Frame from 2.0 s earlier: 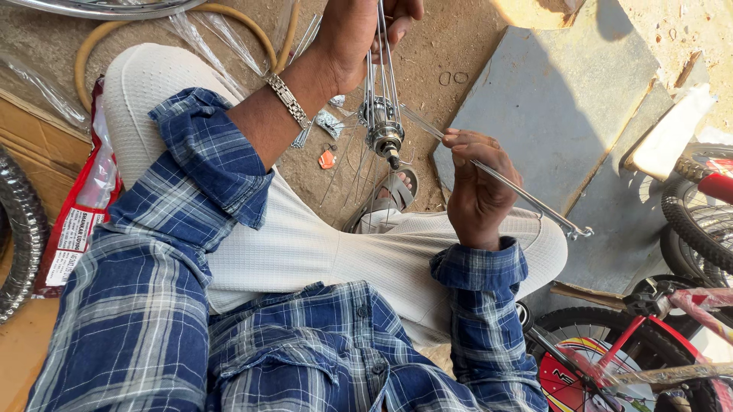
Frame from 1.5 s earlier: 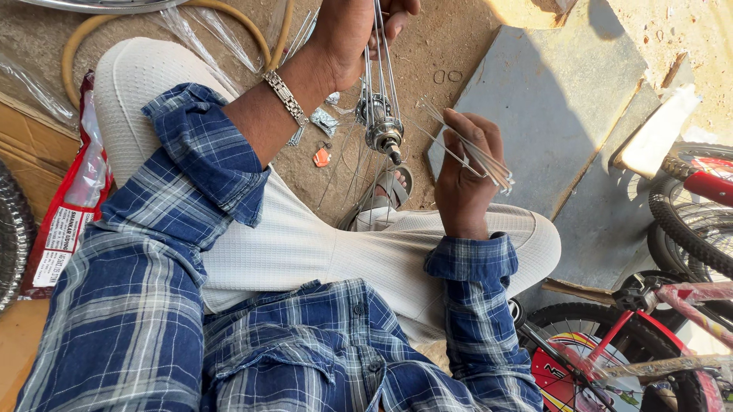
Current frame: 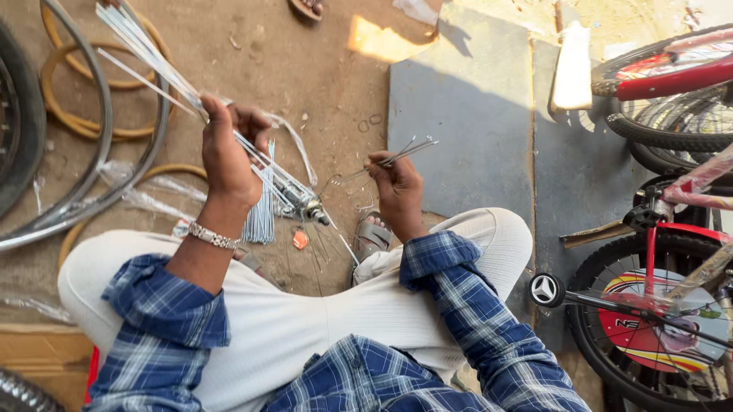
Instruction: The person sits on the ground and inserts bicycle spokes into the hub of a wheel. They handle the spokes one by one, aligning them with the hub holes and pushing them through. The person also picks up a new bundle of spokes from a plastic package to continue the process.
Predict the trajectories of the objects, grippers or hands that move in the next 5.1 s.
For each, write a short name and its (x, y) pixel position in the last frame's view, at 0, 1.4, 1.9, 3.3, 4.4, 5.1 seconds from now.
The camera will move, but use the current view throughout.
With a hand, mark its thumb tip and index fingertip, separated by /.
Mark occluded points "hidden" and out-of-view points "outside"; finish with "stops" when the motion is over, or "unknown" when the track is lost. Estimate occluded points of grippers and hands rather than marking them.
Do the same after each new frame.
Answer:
metal wheel hub with spokes: (300, 200) (286, 206) (302, 172) (308, 177) (301, 172) (306, 168)
small bunch of steel spokes: (392, 159) (389, 163) (440, 175) (430, 203) (439, 204) (407, 204)
left hand: (202, 99)/(256, 123) (184, 108)/(239, 133) (182, 79)/(236, 103) (207, 85)/(245, 110) (187, 89)/(225, 113) (183, 73)/(230, 101)
right hand: (371, 166)/(374, 158) (372, 173)/(373, 162) (407, 172)/(409, 158) (391, 188)/(391, 185) (404, 190)/(402, 187) (371, 185)/(372, 181)

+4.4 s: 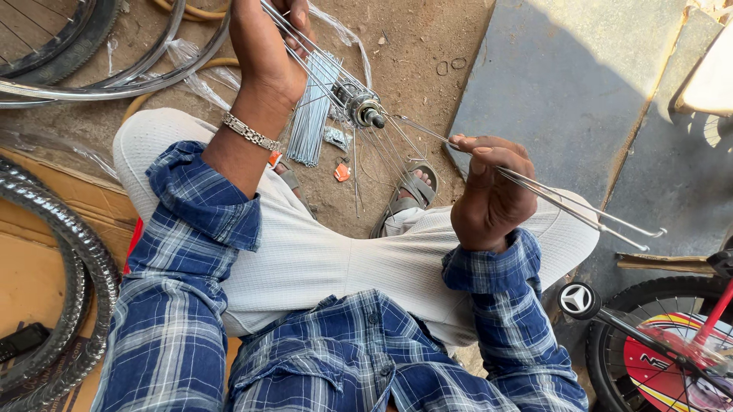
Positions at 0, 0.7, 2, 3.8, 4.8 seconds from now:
metal wheel hub with spokes: (359, 104) (365, 101) (364, 98) hidden (304, 65)
small bunch of steel spokes: (521, 180) (479, 171) (555, 181) hidden hidden
left hand: outside/(286, 14) outside outside/(283, 9) unknown
right hand: (480, 153)/(480, 149) (442, 138)/(445, 134) (486, 155)/(498, 136) (410, 104)/(413, 90) (479, 55)/(479, 47)

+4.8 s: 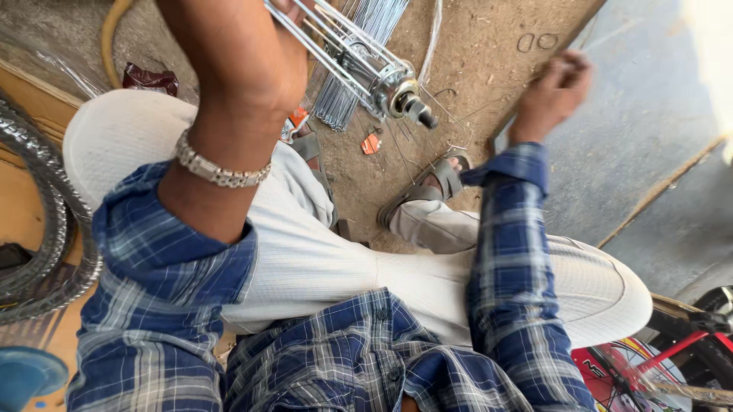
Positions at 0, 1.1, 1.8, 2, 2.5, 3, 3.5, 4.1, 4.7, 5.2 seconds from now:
metal wheel hub with spokes: (376, 78) (359, 138) (322, 138) (310, 138) (325, 98) (346, 98) (343, 90) (353, 94) (316, 119) (328, 130)
small bunch of steel spokes: hidden hidden hidden hidden hidden (405, 50) (415, 45) (511, 128) (545, 125) (525, 144)
left hand: (204, 3)/(224, 50) (238, 60)/(258, 100) unknown
right hand: (559, 63)/(564, 53) (437, 172)/(467, 143) (516, 92)/(510, 75) (433, 84)/(430, 78) (379, 66)/(381, 80) (382, 74)/(383, 85) (406, 73)/(399, 69) (497, 140)/(518, 117) (527, 143)/(537, 110) (531, 143)/(528, 117)

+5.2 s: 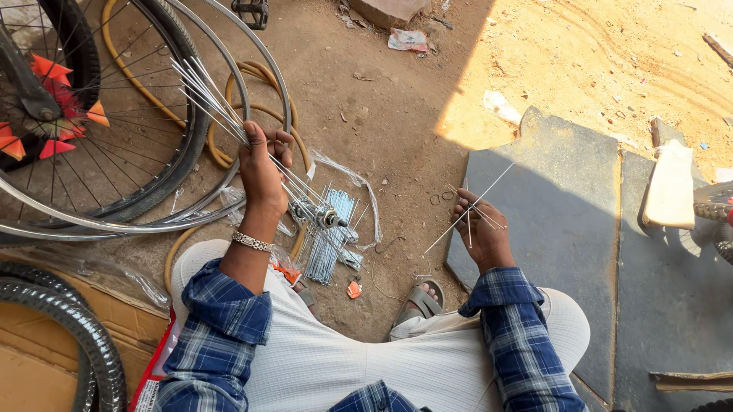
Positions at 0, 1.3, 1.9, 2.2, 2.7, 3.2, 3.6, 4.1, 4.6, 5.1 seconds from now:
metal wheel hub with spokes: (316, 214) (327, 195) (335, 197) (338, 201) (337, 201) (340, 199) stops
small bunch of steel spokes: (470, 209) (481, 190) (446, 224) (427, 227) (397, 265) (402, 263) (413, 246) (440, 218) (430, 233) (422, 247)
left hand: (246, 122)/(284, 142) (252, 127)/(273, 148) (279, 127)/(293, 145) (281, 125)/(301, 146) (293, 127)/(301, 148) (294, 128)/(312, 149) (296, 129)/(303, 149) (326, 136)/(321, 146) (319, 138)/(319, 151) (313, 131)/(314, 145)
right hand: (471, 206)/(460, 193) (473, 188)/(459, 183) (434, 223)/(424, 210) (410, 222)/(403, 213) (379, 251)/(378, 243) (383, 248)/(382, 242) (398, 231)/(395, 231) (428, 214)/(420, 209) (412, 225)/(409, 220) (409, 233)/(402, 230)

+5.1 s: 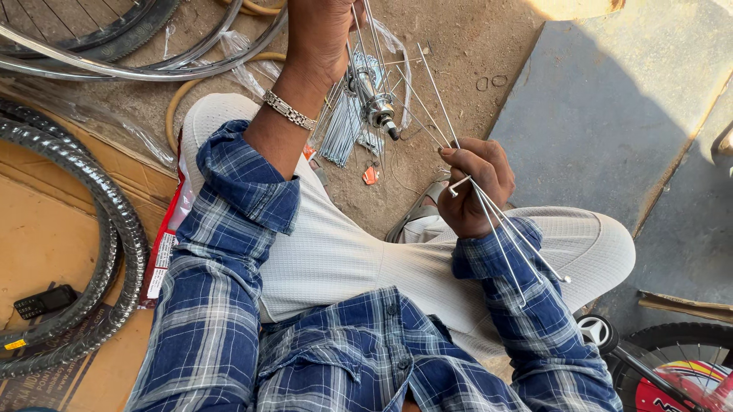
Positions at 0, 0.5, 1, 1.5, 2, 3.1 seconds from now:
metal wheel hub with spokes: (373, 98) (374, 102) (377, 104) (381, 107) (382, 103) (397, 103)
small bunch of steel spokes: (471, 180) (462, 186) (459, 189) (440, 151) (521, 151) (495, 107)
left hand: outside/(351, 4) outside/(337, 6) outside outside outside/(331, 14) outside/(352, 16)
right hand: (459, 159)/(450, 152) (440, 174)/(441, 164) (442, 171)/(438, 164) (429, 133)/(428, 115) (509, 144)/(485, 132) (442, 152)/(489, 93)

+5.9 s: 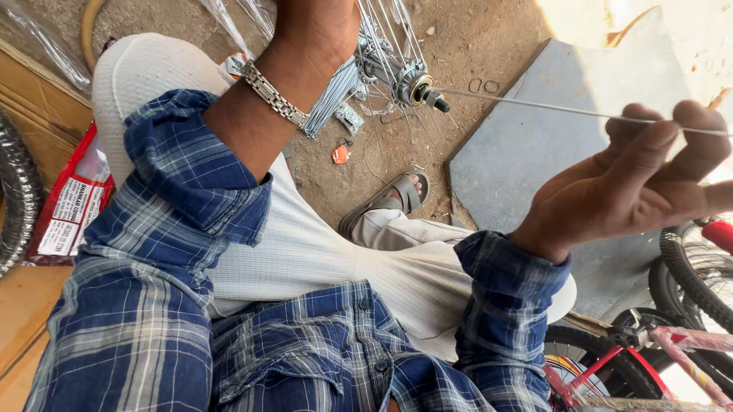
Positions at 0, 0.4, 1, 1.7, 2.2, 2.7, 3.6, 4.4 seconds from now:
metal wheel hub with spokes: hidden (402, 81) (451, 92) (445, 147) hidden hidden outside (550, 78)
small bunch of steel spokes: (584, 112) (578, 140) (524, 127) hidden hidden hidden hidden hidden
right hand: (664, 127)/outside (604, 143)/(702, 175) (560, 162)/(601, 151) (485, 85)/(460, 65) (481, 98)/(473, 73) (407, 153)/(470, 75) (437, 150)/(433, 133) (643, 162)/(650, 152)

